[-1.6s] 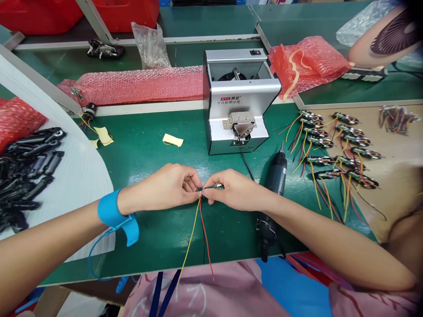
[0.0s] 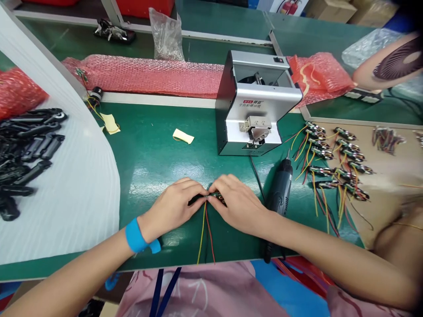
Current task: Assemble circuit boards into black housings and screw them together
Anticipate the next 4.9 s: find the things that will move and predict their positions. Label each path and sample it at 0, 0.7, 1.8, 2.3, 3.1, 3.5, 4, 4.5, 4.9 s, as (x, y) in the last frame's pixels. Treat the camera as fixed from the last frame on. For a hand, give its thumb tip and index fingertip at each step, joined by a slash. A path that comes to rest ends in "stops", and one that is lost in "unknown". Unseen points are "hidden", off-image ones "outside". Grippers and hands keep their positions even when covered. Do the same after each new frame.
left hand: (207, 198)/(209, 196) (205, 205)/(201, 207) (204, 201)/(205, 208) (211, 212)/(206, 206) (201, 200)/(205, 190) (200, 203)/(201, 196) (200, 206)/(204, 201) (206, 201)/(211, 189) (205, 202)/(210, 197)
right hand: (211, 196)/(211, 193) (214, 196)/(208, 194) (212, 195)/(210, 197) (211, 194)/(209, 196) (207, 194)/(207, 194) (207, 194)/(208, 194) (207, 194)/(208, 194) (207, 200)/(207, 197) (220, 201)/(216, 191)

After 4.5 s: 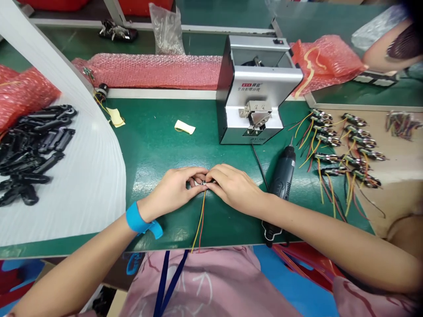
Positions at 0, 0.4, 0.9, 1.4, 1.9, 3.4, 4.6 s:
left hand: (207, 187)/(211, 175) (206, 187)/(211, 183) (202, 183)/(207, 181) (203, 185)/(207, 179) (200, 204)/(206, 187) (202, 209)/(207, 188) (199, 184)/(201, 175)
right hand: (208, 186)/(208, 183) (221, 187)/(217, 178) (219, 185)/(217, 180) (215, 186)/(211, 181) (218, 186)/(216, 186) (220, 185)/(204, 180) (220, 187)/(205, 181)

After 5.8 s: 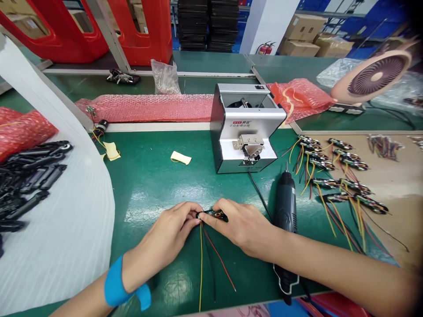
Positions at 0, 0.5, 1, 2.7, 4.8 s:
wired circuit board in black housing: (211, 214) (200, 214) (205, 210) (208, 213) hidden
left hand: (198, 217)/(204, 216) (209, 219)/(212, 217) (204, 211)/(206, 222) (206, 216)/(212, 218) unknown
right hand: (222, 225)/(203, 215) (219, 219)/(203, 207) (209, 220)/(205, 201) (207, 224)/(206, 215) outside/(411, 178)

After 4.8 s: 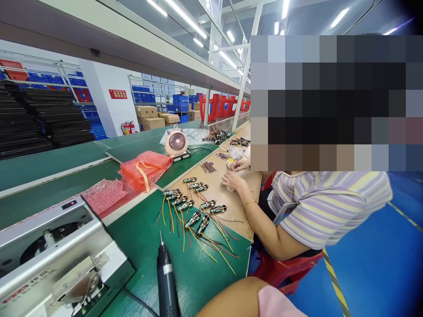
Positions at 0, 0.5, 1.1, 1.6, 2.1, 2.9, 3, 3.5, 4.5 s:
black electric screwdriver: (167, 289) (167, 289) (167, 289) (167, 289) (167, 289) (167, 289) (167, 289) (167, 289) (192, 256)
right hand: (211, 179)/(218, 189) (206, 178)/(222, 186) outside unknown

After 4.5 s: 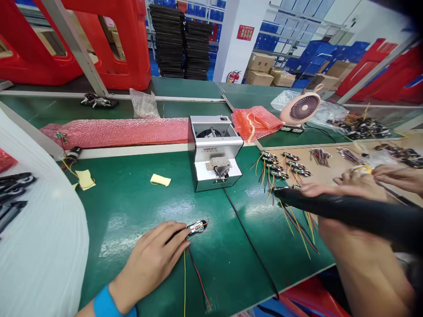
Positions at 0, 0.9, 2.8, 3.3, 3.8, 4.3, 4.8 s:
black electric screwdriver: (354, 212) (319, 98) hidden hidden hidden (262, 179) (249, 175)
left hand: (186, 244)/(191, 233) (186, 243)/(192, 234) (192, 236)/(192, 229) unknown
right hand: (328, 216)/(329, 194) (234, 132)/(247, 130) unknown

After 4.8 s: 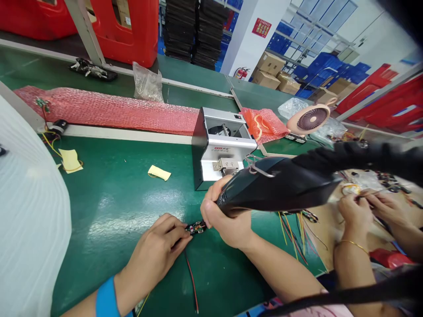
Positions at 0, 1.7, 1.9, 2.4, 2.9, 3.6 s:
black electric screwdriver: (271, 187) hidden (300, 242) (253, 295) (341, 313) (338, 172)
left hand: (188, 236)/(190, 241) (189, 236)/(194, 227) (189, 237)/(195, 229) (189, 241)/(195, 232) (189, 240)/(194, 230) (185, 238)/(191, 229)

